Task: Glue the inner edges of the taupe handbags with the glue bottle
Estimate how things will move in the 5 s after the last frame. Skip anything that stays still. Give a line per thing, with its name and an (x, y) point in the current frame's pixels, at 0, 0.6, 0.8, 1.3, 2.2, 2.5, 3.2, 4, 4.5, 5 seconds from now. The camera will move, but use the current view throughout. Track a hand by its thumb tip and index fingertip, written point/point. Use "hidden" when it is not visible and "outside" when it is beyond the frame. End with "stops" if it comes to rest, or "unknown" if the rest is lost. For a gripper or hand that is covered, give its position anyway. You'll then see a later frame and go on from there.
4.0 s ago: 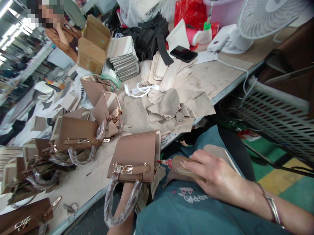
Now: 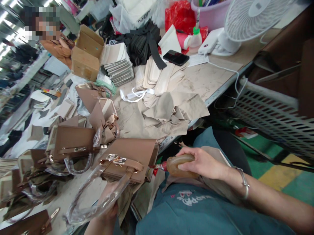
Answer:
taupe handbag with wrapped handles: (129, 162) (132, 152) (133, 147) (137, 136) (136, 134) (136, 133) (136, 131) (137, 129) (138, 128) (134, 136)
amber glue bottle with red nozzle: (181, 166) (182, 173) (182, 157) (184, 149) (185, 149) (184, 143) (184, 143) (186, 136) (185, 138) (174, 156)
right hand: (181, 167)/(178, 162) (183, 174)/(177, 167) (182, 158)/(178, 151) (189, 152)/(180, 147) (192, 152)/(182, 150) (193, 147)/(183, 143) (194, 145)/(184, 144) (193, 141)/(184, 139) (192, 141)/(186, 138) (188, 162)/(165, 146)

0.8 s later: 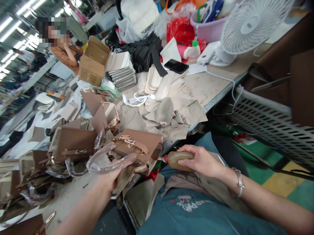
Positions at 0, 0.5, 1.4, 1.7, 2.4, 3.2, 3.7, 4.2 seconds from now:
taupe handbag with wrapped handles: (134, 149) (138, 139) (137, 137) (137, 136) (138, 134) (138, 132) (140, 131) (135, 139)
amber glue bottle with red nozzle: (182, 161) (184, 153) (184, 153) (183, 146) (183, 147) (185, 140) (184, 142) (173, 158)
right hand: (181, 161)/(177, 155) (188, 156)/(180, 150) (191, 156)/(181, 153) (192, 151)/(183, 147) (193, 149)/(183, 148) (192, 146)/(184, 143) (191, 145)/(186, 142) (186, 164)/(165, 149)

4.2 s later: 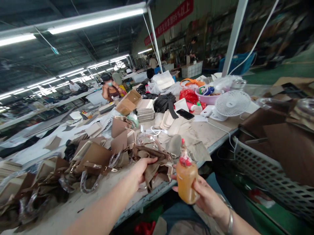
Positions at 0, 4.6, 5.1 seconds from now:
taupe handbag with wrapped handles: (154, 162) (144, 218) (144, 214)
amber glue bottle with red nozzle: (187, 179) (195, 198) (192, 193)
left hand: (158, 160)/(159, 162) (144, 177)/(147, 174) (146, 177)/(149, 172)
right hand: (197, 182)/(179, 172) (206, 207)/(193, 198) (201, 200)/(189, 193)

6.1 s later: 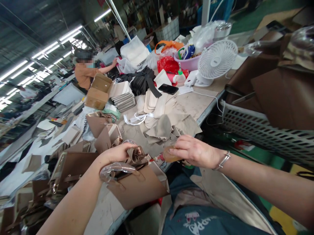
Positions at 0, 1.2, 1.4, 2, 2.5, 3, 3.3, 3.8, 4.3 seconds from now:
taupe handbag with wrapped handles: (139, 182) (141, 177) (141, 177) (141, 177) (141, 177) (141, 176) (140, 176) (138, 167) (142, 173)
amber glue bottle with red nozzle: (173, 154) (174, 151) (175, 154) (179, 160) (175, 155) (179, 163) (180, 163) (179, 159) (177, 160)
left hand: (137, 160)/(142, 157) (139, 157)/(143, 153) (139, 157)/(143, 153) (139, 155)/(143, 152) (139, 154)/(144, 152) (139, 153)/(143, 152) (139, 153)/(143, 152) (135, 151)/(140, 151) (132, 160)/(140, 158)

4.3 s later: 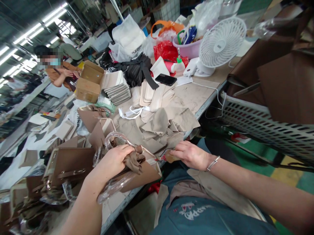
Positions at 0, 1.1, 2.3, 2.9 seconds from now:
taupe handbag with wrapped handles: (136, 170) (137, 174) (137, 176) (135, 178)
left hand: (126, 157)/(135, 154) (129, 166)/(138, 161) (129, 168)/(139, 163) (128, 171)/(138, 166)
right hand: (178, 155)/(169, 153) (177, 157)/(170, 154) (178, 162)/(172, 157) (178, 161)/(172, 156)

